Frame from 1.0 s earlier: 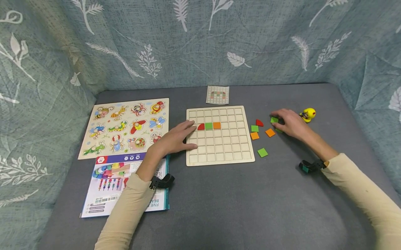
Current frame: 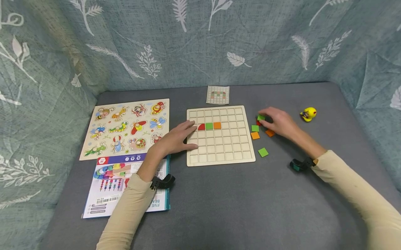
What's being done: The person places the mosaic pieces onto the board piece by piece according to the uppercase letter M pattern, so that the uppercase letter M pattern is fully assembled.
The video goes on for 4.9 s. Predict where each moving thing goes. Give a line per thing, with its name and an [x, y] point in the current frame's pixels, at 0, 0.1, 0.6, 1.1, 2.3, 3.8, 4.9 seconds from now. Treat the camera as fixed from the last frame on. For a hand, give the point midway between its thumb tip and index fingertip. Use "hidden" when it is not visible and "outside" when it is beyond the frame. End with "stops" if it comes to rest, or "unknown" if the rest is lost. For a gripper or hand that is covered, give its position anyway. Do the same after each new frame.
green square mosaic tile: [261, 118] [259, 118] [248, 119] [231, 124] [225, 125] stops
right hand: [249, 118] [248, 118] [237, 120] [220, 126] [215, 128] [248, 121] [249, 123]

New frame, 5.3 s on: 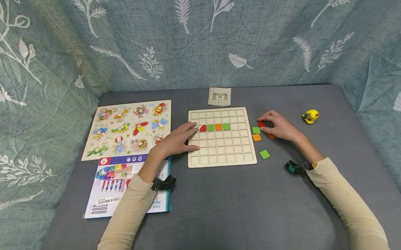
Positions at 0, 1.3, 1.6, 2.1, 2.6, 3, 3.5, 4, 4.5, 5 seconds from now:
red quarter-circle mosaic tile: [261, 124] [258, 124] [253, 125] [245, 125] [238, 125] stops
right hand: [250, 125] [245, 125] [241, 126] [233, 126] [226, 126] [224, 126] [223, 129] [227, 132] [243, 134] [247, 134]

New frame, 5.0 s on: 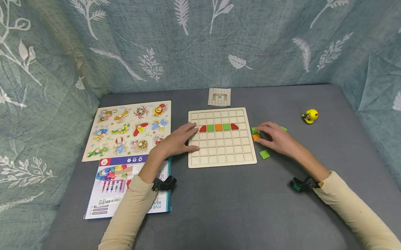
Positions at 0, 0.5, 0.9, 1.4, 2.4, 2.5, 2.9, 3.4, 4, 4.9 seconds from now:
green square mosaic tile: [284, 128] [284, 128] [284, 128] [284, 128] [280, 130] [280, 132] [280, 131] [280, 129] [279, 129] [272, 127]
right hand: [247, 135] [264, 129] [267, 130] [265, 131] [262, 133] [262, 133] [261, 132] [262, 129] [265, 130] [259, 128]

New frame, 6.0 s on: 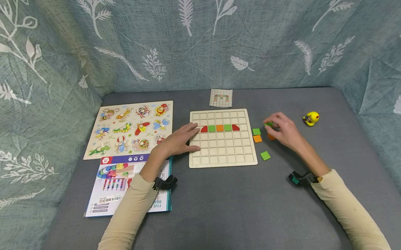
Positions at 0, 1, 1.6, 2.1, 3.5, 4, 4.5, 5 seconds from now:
green square mosaic tile: [269, 125] [258, 127] [257, 126] [255, 126] [252, 127] [247, 129] [242, 130] [237, 132]
right hand: [255, 126] [246, 129] [244, 128] [243, 128] [240, 128] [235, 130] [231, 131] [225, 132]

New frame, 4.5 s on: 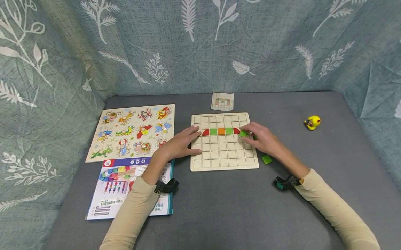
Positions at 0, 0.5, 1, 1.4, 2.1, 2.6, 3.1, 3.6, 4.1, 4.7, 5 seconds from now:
green square mosaic tile: [244, 133] [238, 135] [235, 137] [230, 139] [219, 142] [212, 142] [208, 141] stops
right hand: [232, 134] [227, 135] [224, 138] [220, 139] [208, 143] [203, 143] [198, 142] stops

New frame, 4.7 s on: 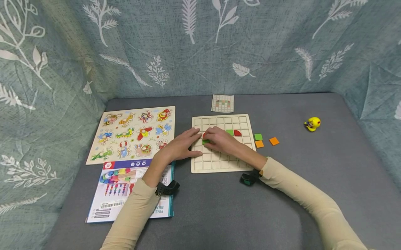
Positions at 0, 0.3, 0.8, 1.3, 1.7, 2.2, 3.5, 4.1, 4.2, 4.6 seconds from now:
right hand: [196, 143] [197, 144] [208, 153] [221, 154] [227, 155] [233, 157] [253, 162] [252, 157] [252, 154] [252, 150]

